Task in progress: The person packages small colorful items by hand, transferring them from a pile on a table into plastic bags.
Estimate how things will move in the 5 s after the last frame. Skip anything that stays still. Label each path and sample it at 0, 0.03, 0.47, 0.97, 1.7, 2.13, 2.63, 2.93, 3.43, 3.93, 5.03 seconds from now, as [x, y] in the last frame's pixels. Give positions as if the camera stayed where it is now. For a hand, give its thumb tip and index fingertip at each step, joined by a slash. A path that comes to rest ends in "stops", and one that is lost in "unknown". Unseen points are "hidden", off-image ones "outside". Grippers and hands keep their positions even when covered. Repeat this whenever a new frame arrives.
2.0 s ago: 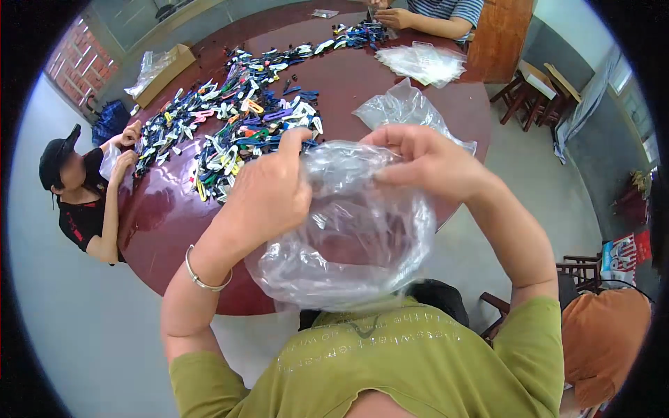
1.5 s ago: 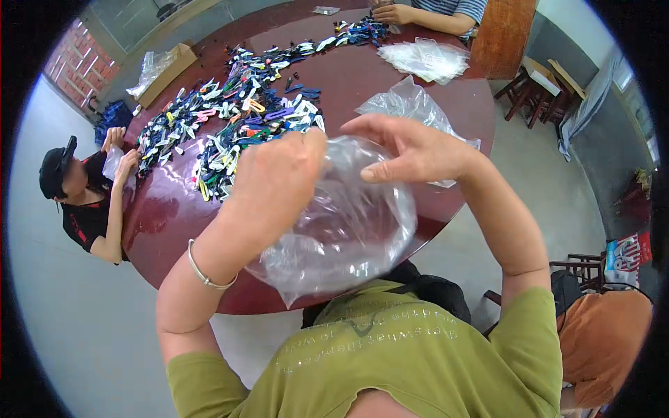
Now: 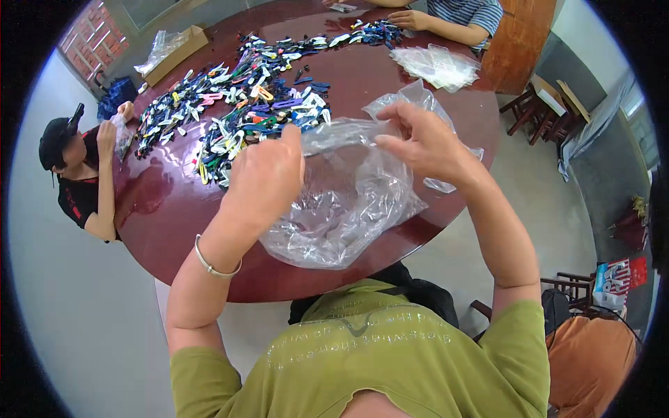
large clear plastic bag with rolled rim: [340, 196] [339, 194] [335, 205] [329, 195] [302, 252] [303, 242] [306, 236] [302, 225] [301, 225] [307, 249] [322, 239]
beige alligator hair clip: hidden hidden hidden hidden [311, 109] [313, 97] [280, 259] stops
white snap hair clip: hidden hidden hidden hidden hidden hidden [311, 117] [330, 116] [323, 121] [276, 252] [276, 252]
blue snap hair clip: hidden hidden hidden hidden hidden hidden hidden [296, 144] [296, 144] [325, 156] [333, 234]
left hand: [294, 154]/[285, 151] [293, 153]/[283, 150] [287, 192]/[274, 174] [299, 186]/[287, 168] [272, 217]/[285, 189] [273, 192]/[283, 185] [274, 188]/[282, 181] [263, 196]/[266, 175] [261, 186]/[276, 180] [281, 225]/[296, 199] [278, 201]/[289, 191]
right hand: [391, 144]/[387, 117] [389, 146]/[385, 118] [388, 164]/[376, 139] [323, 99]/[324, 96] [319, 108]/[322, 101] [319, 99]/[322, 96] [322, 112]/[326, 107] [332, 122]/[340, 118] [323, 123]/[324, 116] [329, 138]/[334, 132] [334, 151]/[334, 141]

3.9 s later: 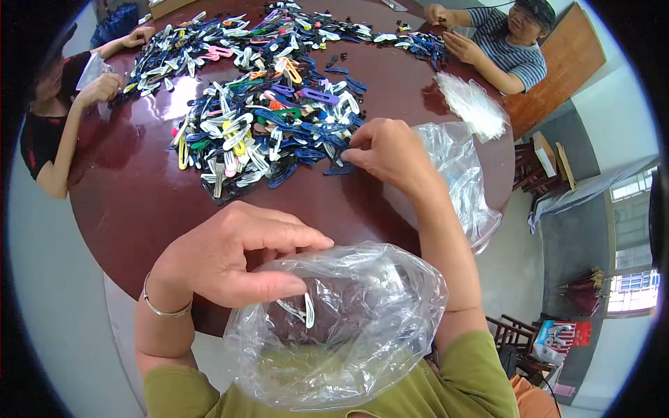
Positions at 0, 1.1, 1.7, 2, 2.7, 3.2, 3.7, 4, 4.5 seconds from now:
large clear plastic bag with rolled rim: [334, 324] [324, 290] [314, 269] [310, 249] [182, 315] [310, 281] [315, 296] [320, 312] [317, 299]
blue snap hair clip: [338, 169] [323, 266] stops
blue hair clip: hidden [326, 164] hidden hidden hidden hidden [331, 282] stops
left hand: [301, 283]/[325, 251] [292, 239]/[304, 221] [287, 223]/[300, 208] [278, 210]/[290, 200] [247, 215]/[254, 207] [295, 217]/[300, 207] [288, 263]/[302, 223] [296, 284]/[315, 248] [277, 238]/[296, 229]
right hand: [353, 154]/[360, 147] [354, 170]/[355, 157] [337, 131]/[338, 133] [221, 95]/[234, 92] [134, 129]/[149, 111] [243, 113]/[245, 103] [387, 177]/[391, 167] [361, 142]/[367, 137] [374, 132]/[373, 134]

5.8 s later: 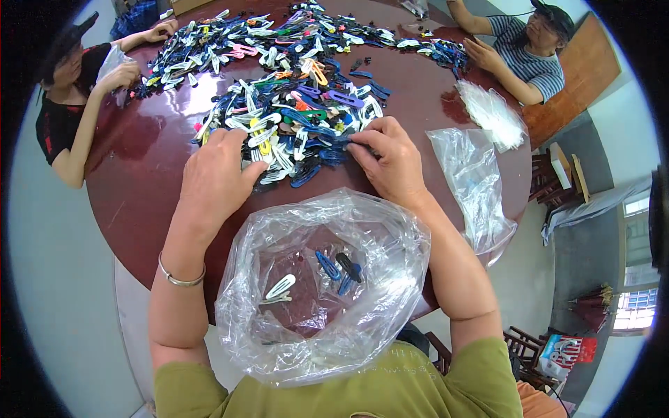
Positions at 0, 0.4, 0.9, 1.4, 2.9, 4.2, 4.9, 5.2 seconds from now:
blue snap hair clip: [343, 139] [377, 128] [276, 274] stops
white snap hair clip: hidden [357, 157] [357, 157] [358, 155] [326, 282] stops
gray snap hair clip: hidden hidden hidden hidden hidden [365, 156] [391, 149] [305, 290]
left hand: [254, 166]/[239, 139] [253, 158]/[245, 139] [261, 149]/[258, 131] [246, 191]/[229, 180] [240, 170]/[234, 168] [275, 170]/[268, 164] [281, 166]/[274, 166] [282, 168]/[276, 166]
right hand: [354, 150]/[355, 134] [375, 144]/[381, 142] [380, 151]/[383, 143] [371, 166]/[373, 155] [378, 170]/[379, 159] [385, 157]/[388, 148] [408, 146]/[406, 150] [379, 152]/[383, 143]

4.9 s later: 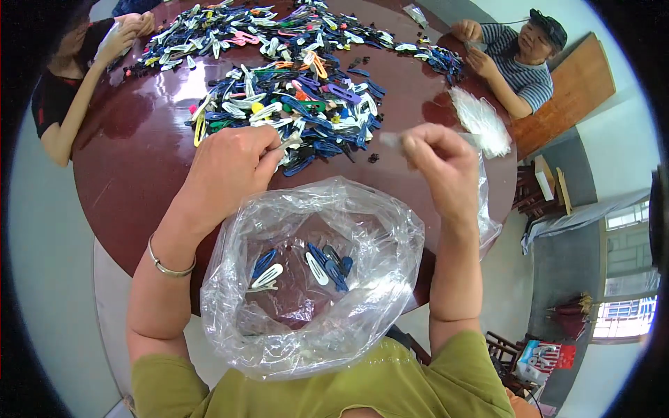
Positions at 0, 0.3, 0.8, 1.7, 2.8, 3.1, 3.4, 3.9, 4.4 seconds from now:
gray snap hair clip: [392, 140] [298, 276] [298, 276] [298, 276] [298, 276] [298, 276] [298, 276] [298, 276] hidden
beige alligator hair clip: [290, 141] [291, 144] [291, 141] [314, 166] [310, 285] stops
beige rectangular hair clip: hidden hidden hidden hidden [364, 134] [375, 130] [379, 174] [309, 277] [309, 277]
left hand: [276, 152]/[269, 152] [277, 154]/[271, 152] [275, 151]/[272, 145] [296, 176]/[298, 166] [285, 168]/[287, 156] [293, 170]/[290, 160] [293, 169]/[289, 160] [290, 167]/[286, 158] [279, 168]/[276, 159]
right hand: [405, 141]/[402, 144] [373, 147]/[377, 138] [372, 136]/[379, 132] [330, 177]/[330, 163] [374, 137]/[378, 128] [391, 128]/[388, 130] [410, 157]/[394, 151] [367, 140]/[371, 132] [367, 143]/[365, 129]

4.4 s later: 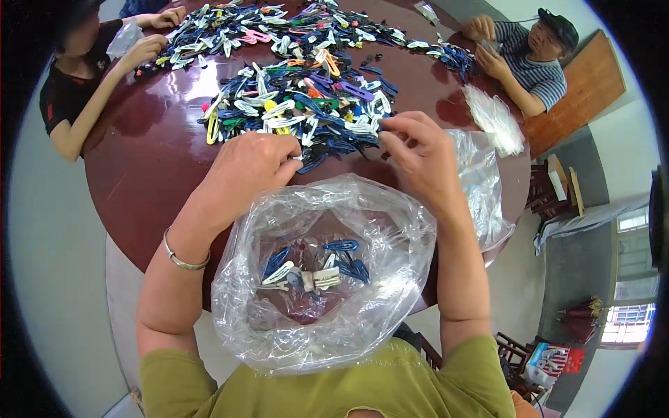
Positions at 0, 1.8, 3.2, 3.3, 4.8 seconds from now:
large yellow hair clip: [212, 129] [268, 107] [316, 143] stops
left hand: [295, 166]/[292, 157] [277, 131]/[251, 89] [299, 135]/[306, 100] [308, 141]/[314, 102] [250, 194]/[211, 132]
right hand: [383, 142]/[381, 128] [383, 131]/[385, 127] [357, 132]/[358, 125] [361, 136]/[363, 129] [367, 129]/[372, 129]

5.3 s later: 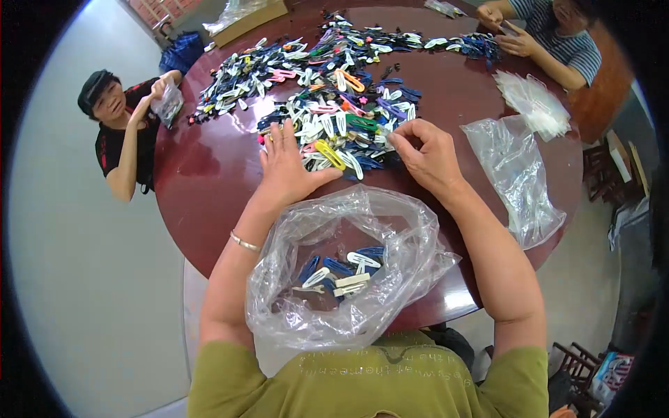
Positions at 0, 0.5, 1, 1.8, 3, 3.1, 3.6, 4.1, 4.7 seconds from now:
flat crumpled clear plastic bag: [516, 178] [516, 178] [518, 165] [501, 165] stops
large yellow hair clip: [329, 155] [329, 155] [329, 155] [331, 168] [327, 167] [325, 170] stops
white snap hair clip: hidden hidden hidden hidden [375, 159] [384, 144] [366, 287] stops
left hand: [338, 175]/[283, 120] [331, 175]/[287, 122] [329, 176]/[288, 122] [331, 176]/[336, 131] [330, 172]/[324, 163] [329, 172]/[322, 165] stops
right hand: [394, 136]/[401, 137] [405, 147]/[409, 139] [468, 159]/[480, 145] [402, 159]/[401, 154] [378, 164]/[381, 159] [383, 155]/[385, 153] [386, 166]/[388, 159] [392, 157]/[394, 152] [375, 169]/[367, 158]

